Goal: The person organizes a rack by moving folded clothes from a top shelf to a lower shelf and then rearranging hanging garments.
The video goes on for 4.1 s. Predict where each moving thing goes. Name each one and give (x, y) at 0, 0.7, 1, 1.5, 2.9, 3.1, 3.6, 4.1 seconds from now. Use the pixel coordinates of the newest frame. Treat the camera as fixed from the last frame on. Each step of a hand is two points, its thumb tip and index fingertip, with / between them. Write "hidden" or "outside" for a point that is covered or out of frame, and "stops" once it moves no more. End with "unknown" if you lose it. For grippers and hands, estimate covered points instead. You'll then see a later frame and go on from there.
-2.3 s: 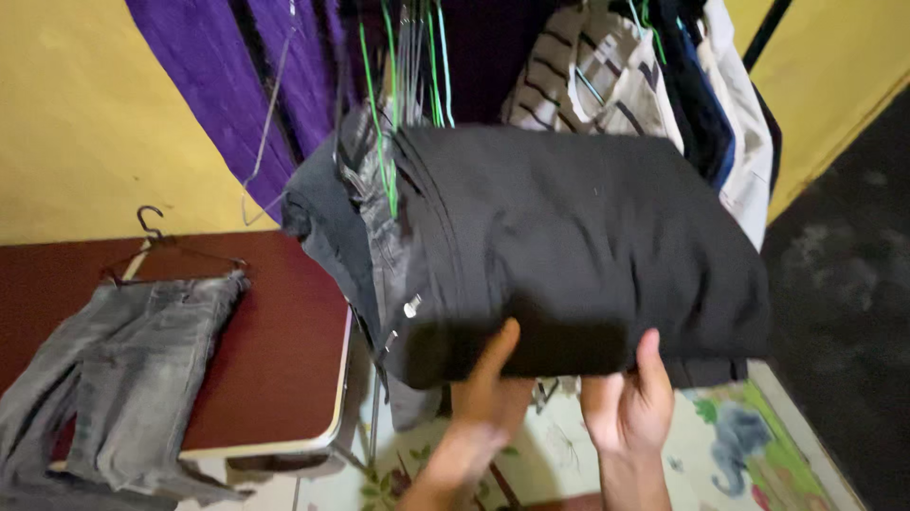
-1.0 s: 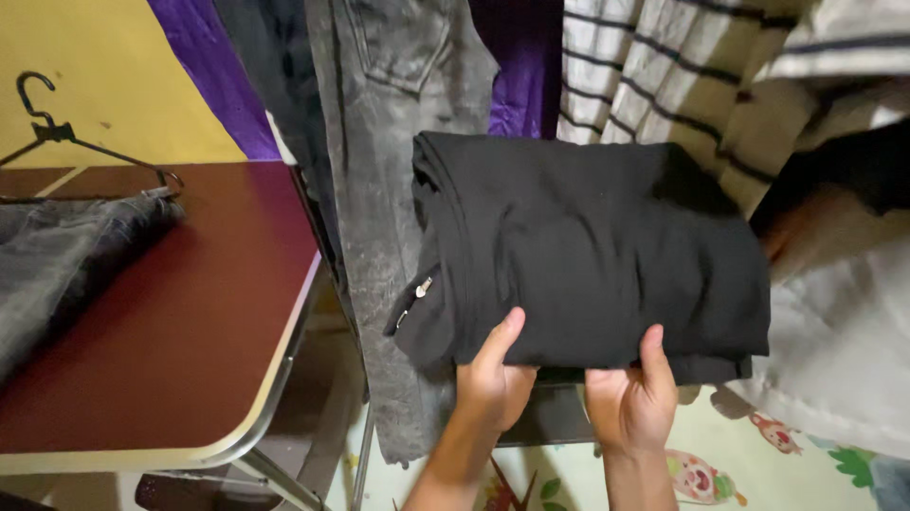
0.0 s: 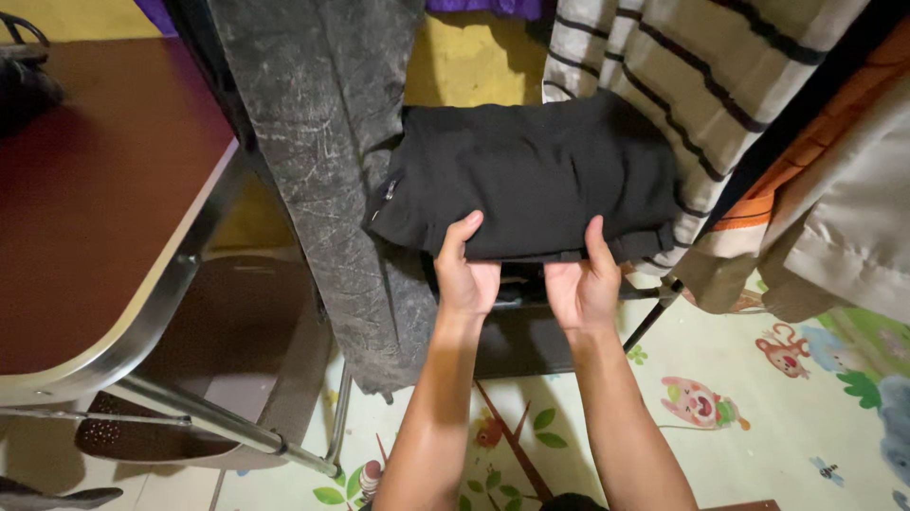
folded black garment: (529, 182) (511, 188) (504, 194) (499, 202) (486, 189) stops
left hand: (470, 217)/(478, 184) (468, 211)/(479, 194) (471, 217)/(472, 200) (472, 235)/(458, 215) (496, 240)/(489, 205) (502, 204)/(499, 170) (488, 183)/(479, 158) (496, 187)/(487, 162)
right hand: (600, 218)/(572, 189) (566, 214)/(544, 196) (559, 220)/(540, 205) (557, 246)/(543, 247) (532, 243)/(543, 211) (526, 208)/(527, 176) (528, 184)/(537, 167) (508, 194)/(518, 172)

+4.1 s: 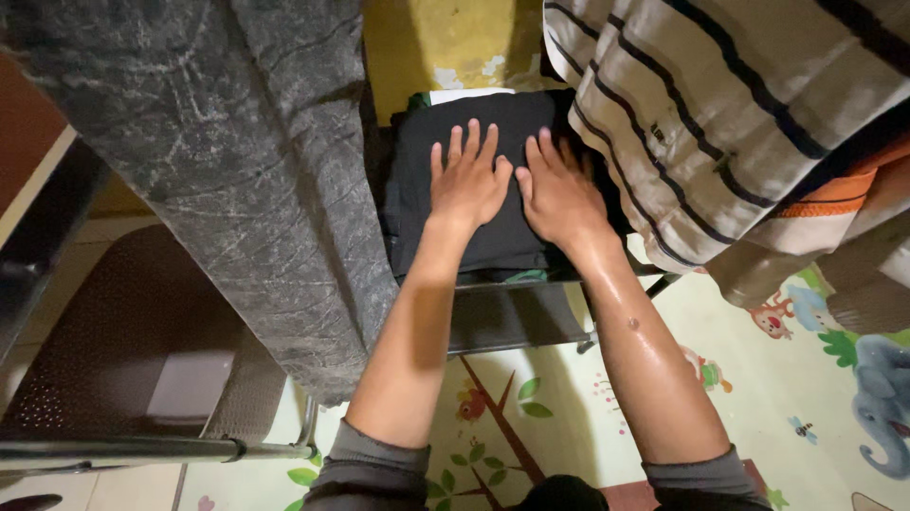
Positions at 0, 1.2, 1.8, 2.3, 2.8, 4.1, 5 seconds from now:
left hand: (504, 161)/(492, 126) (483, 206)/(465, 168) (501, 263)/(484, 224) (506, 278)/(472, 223) (487, 296)/(433, 198) unknown
right hand: (520, 173)/(533, 140) (496, 202)/(504, 164) (504, 260)/(513, 223) (501, 273)/(531, 216) (611, 304)/(615, 201) unknown

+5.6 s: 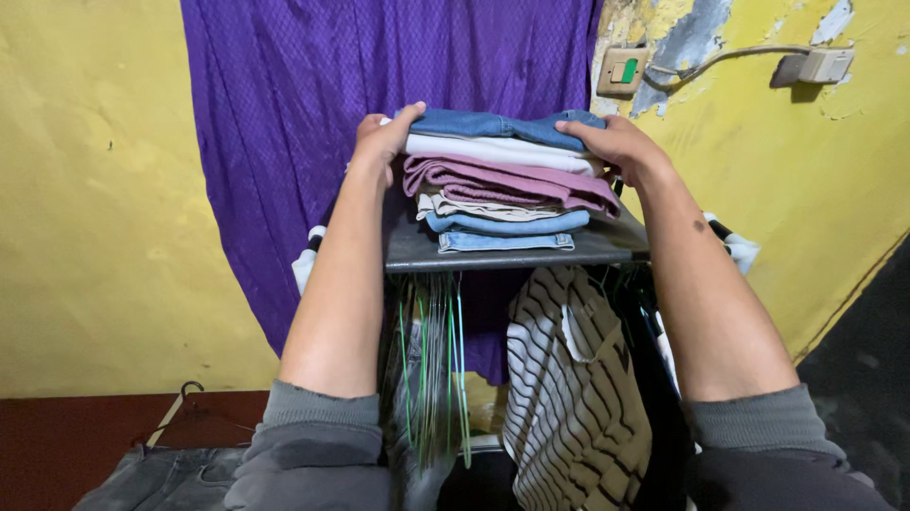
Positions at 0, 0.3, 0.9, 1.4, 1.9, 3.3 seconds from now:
folded blue jeans: (500, 126) (498, 127) (498, 104) (501, 104) (502, 118) (521, 120)
left hand: (422, 109)/(402, 123) (423, 123)/(401, 118) (418, 95)/(392, 78) (413, 98)/(389, 80) (414, 109)/(395, 99) (415, 80)/(407, 84)
right hand: (564, 126)/(592, 133) (564, 123)/(576, 123) (574, 103)/(577, 91) (580, 101)/(583, 87) (575, 113)/(575, 118) (595, 91)/(587, 96)

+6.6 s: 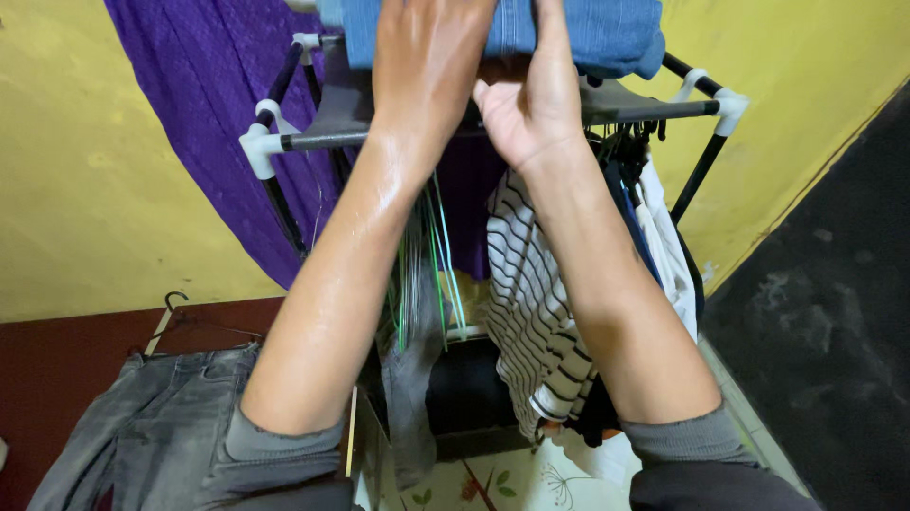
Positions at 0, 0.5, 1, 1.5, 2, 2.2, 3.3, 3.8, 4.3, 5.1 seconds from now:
folded blue jeans: (509, 28) (514, 57) (523, 101) (528, 137) (542, 198) (560, 247) (523, 451) (467, 492) (459, 469) (465, 443)
right hand: outside (541, 36)/(503, 20) (549, 101)/(518, 86) (560, 150)/(526, 134) (577, 223)/(534, 201) (592, 282)/(549, 259) (540, 491)/(524, 459) (577, 444)/(538, 427) (516, 454)/(509, 441) (503, 424)/(502, 409)

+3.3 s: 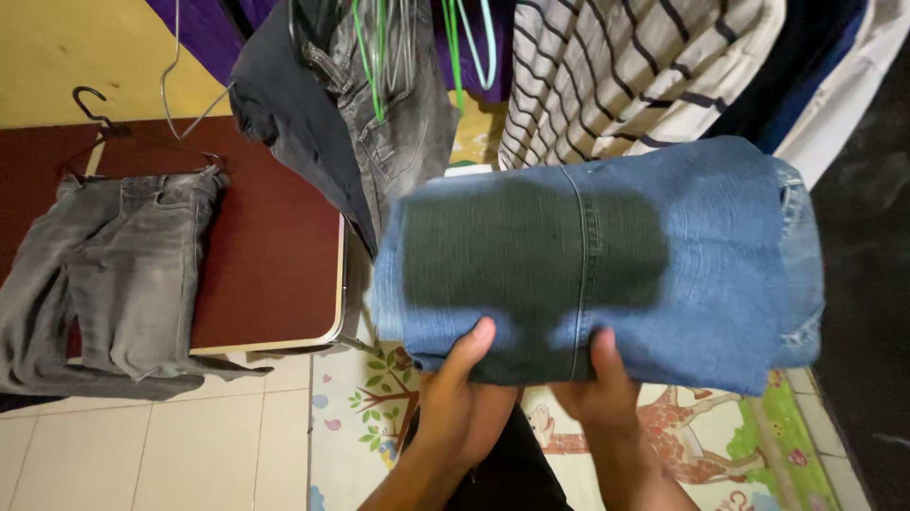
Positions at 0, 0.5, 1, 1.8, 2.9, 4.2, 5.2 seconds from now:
folded blue jeans: (594, 270) (449, 319) (449, 292) (451, 281) (460, 242) (457, 225) (439, 192)
left hand: (483, 328)/(499, 284) (399, 355)/(417, 334) (417, 350)/(409, 327) (440, 317)/(440, 312) (444, 240)/(428, 224) (459, 218)/(456, 201) (452, 214)/(448, 197)
right hand: (599, 326)/(573, 288) (631, 276)/(575, 258) (534, 291)/(524, 278) (511, 264)/(509, 249) (497, 190)/(510, 172) (462, 219)/(464, 202) (458, 220)/(461, 202)

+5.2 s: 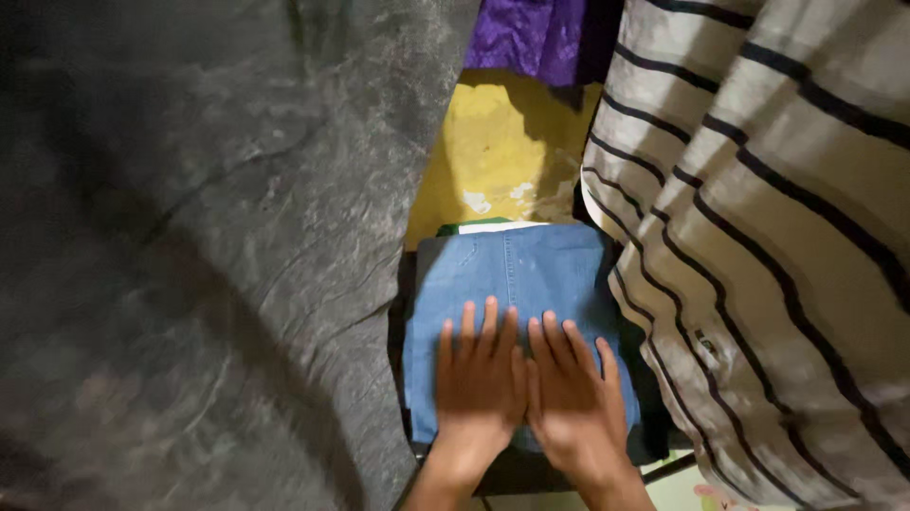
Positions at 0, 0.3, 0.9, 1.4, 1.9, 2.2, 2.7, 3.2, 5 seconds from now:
left hand: (518, 353)/(508, 312) (507, 357)/(497, 313) (506, 365)/(493, 328) (502, 367)/(491, 329) (530, 408)/(516, 364) (544, 447)/(523, 397) outside unknown
right hand: (532, 369)/(539, 325) (525, 371)/(530, 325) (515, 367)/(523, 329) (509, 370)/(520, 332) (538, 407)/(550, 363) (545, 446)/(563, 396) outside unknown

